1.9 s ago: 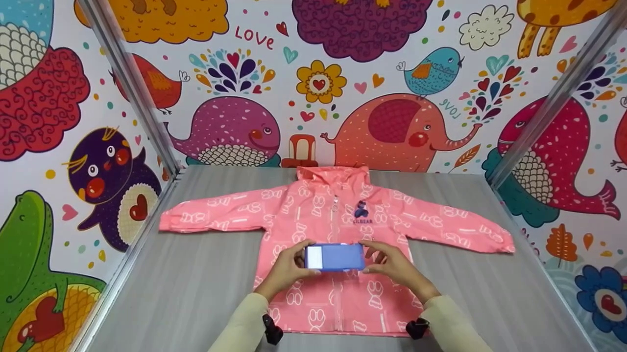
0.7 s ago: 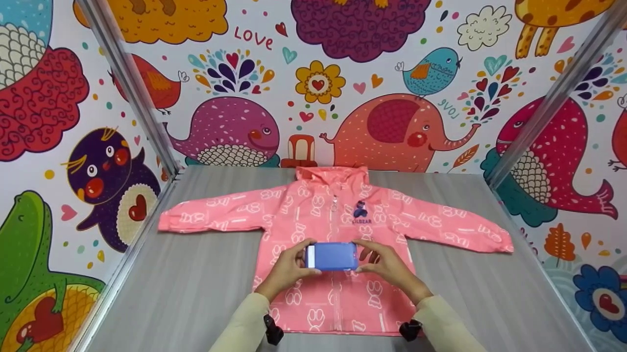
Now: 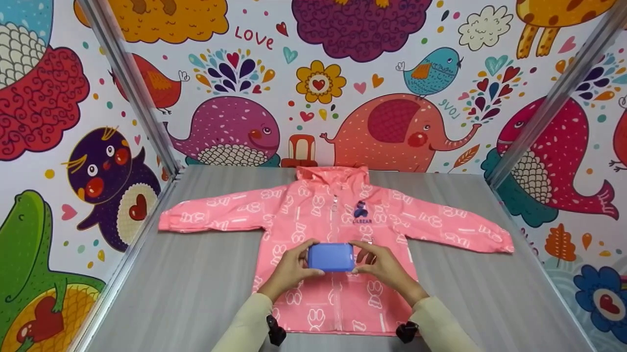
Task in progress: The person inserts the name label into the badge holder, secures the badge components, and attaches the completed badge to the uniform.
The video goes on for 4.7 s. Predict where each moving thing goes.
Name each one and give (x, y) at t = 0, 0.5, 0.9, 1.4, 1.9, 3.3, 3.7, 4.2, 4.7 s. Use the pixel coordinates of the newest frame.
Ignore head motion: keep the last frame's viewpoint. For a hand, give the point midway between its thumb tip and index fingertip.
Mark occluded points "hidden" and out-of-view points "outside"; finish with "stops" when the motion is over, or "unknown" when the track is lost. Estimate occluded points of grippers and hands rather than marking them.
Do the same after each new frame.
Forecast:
right hand: (349, 260) (349, 260) (349, 260) (349, 261) (348, 262) (364, 246) stops

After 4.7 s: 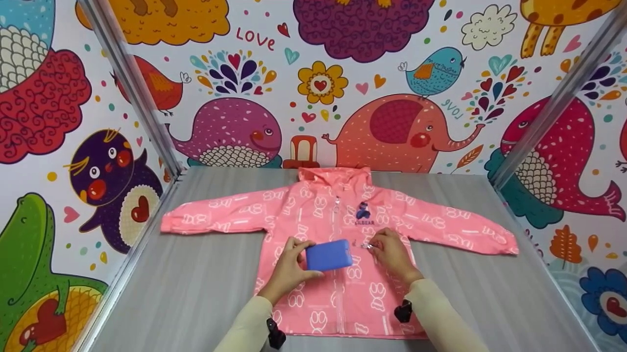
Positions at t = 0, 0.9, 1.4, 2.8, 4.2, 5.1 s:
blue badge holder: (328, 255) (326, 255) (326, 255) (327, 253) (320, 238) (319, 245)
left hand: (319, 262) (317, 262) (317, 262) (319, 263) (315, 254) (307, 256)

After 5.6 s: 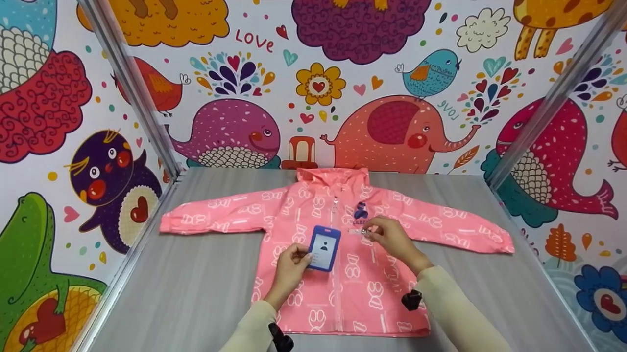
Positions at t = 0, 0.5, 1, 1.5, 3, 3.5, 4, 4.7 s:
blue badge holder: (323, 248) (326, 250) (327, 251) (329, 251) (331, 252) (331, 253) (331, 254) (332, 258)
metal badge clip: (365, 233) (359, 222) (354, 222) (351, 222) (346, 222) (343, 223) (341, 223) (338, 228)
left hand: (311, 258) (314, 260) (315, 260) (316, 259) (319, 261) (319, 263) (323, 258) (332, 248)
right hand: (363, 236) (356, 227) (353, 227) (351, 223) (344, 224) (341, 225) (340, 225) (337, 229)

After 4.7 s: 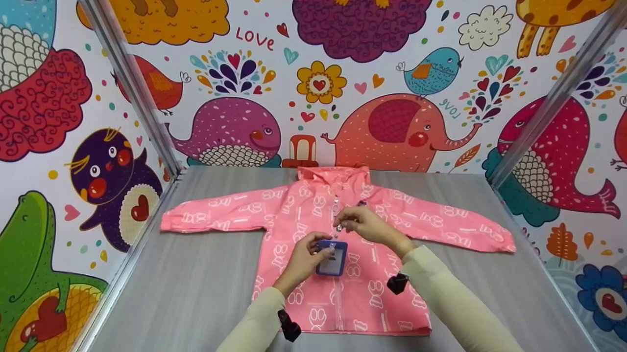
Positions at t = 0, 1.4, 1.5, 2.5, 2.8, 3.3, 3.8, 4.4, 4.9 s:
blue badge holder: (332, 257) (332, 258) (332, 258) (328, 264) (329, 265) (335, 267) (340, 266) (348, 266) (353, 264)
metal badge clip: (339, 227) (335, 227) (335, 227) (336, 230) (336, 231) (339, 233) (344, 235) (357, 235) (363, 232)
left hand: (333, 246) (334, 243) (335, 243) (333, 246) (334, 246) (340, 248) (344, 250) (344, 247) (348, 245)
right hand: (338, 228) (332, 224) (332, 225) (334, 229) (334, 229) (339, 229) (344, 231) (356, 231) (361, 229)

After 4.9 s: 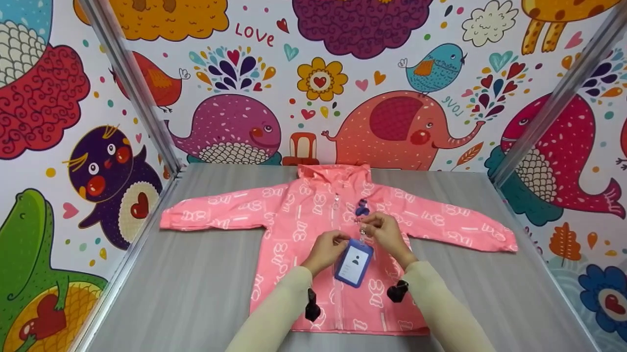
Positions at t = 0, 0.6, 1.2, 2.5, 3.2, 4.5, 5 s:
blue badge holder: (354, 263) (367, 257) (369, 253) (368, 250) stops
metal badge clip: (363, 231) (369, 228) (372, 224) (370, 222) stops
left hand: (349, 244) (356, 243) (357, 232) (355, 227) (355, 225) (357, 213) (358, 216)
right hand: (361, 228) (369, 222) (373, 219) (370, 217) (369, 218) (373, 214) (373, 213)

